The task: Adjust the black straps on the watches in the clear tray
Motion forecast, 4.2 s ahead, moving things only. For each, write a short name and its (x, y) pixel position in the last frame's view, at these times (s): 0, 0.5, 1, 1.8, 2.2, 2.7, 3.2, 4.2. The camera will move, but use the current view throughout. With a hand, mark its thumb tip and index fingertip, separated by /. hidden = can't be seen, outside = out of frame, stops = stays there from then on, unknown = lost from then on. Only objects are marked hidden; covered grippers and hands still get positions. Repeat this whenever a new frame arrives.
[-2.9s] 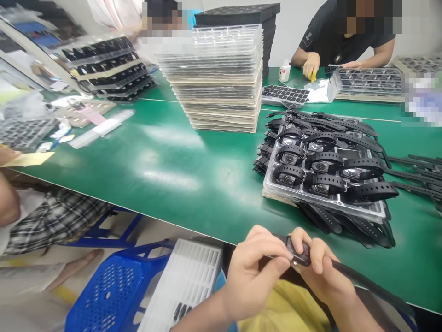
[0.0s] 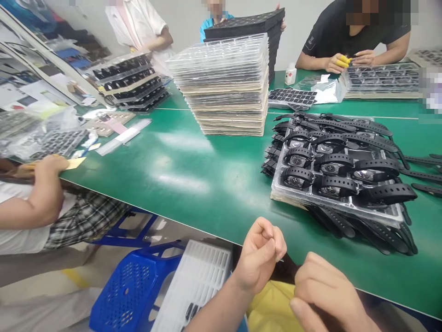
black smartwatch with strap: hidden (330, 262) (303, 270) (313, 263) (313, 263) (295, 265) (294, 257) (428, 264)
clear plastic tray of black watches: (337, 166) (337, 166) (337, 166) (337, 166) (337, 166) (337, 166) (337, 166) (352, 169)
left hand: (276, 242)/(269, 240) (277, 259)/(294, 248) (292, 254)/(293, 257) (305, 269)/(307, 263) (318, 272)/(314, 252) (288, 241)/(291, 228) (286, 244)/(294, 229) (286, 175)/(282, 175)
right hand: (295, 291)/(300, 316) (348, 251)/(337, 265) (309, 253)/(303, 260) (316, 241)/(320, 272) (318, 239)/(321, 268) (349, 250)/(306, 251) unknown

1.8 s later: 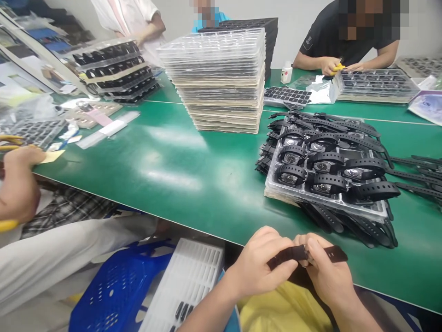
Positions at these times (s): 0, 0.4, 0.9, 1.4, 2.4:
black smartwatch with strap: (304, 258) (303, 258) (287, 261) (286, 253) (407, 256)
clear plastic tray of black watches: (327, 165) (327, 165) (327, 165) (327, 165) (341, 167)
left hand: (296, 264)/(298, 259) (308, 267)/(305, 248) (281, 237)/(284, 225) (278, 241)/(286, 226) (279, 172)/(275, 173)
right hand: (307, 237)/(311, 267) (309, 236)/(311, 263) (338, 245)/(297, 247) unknown

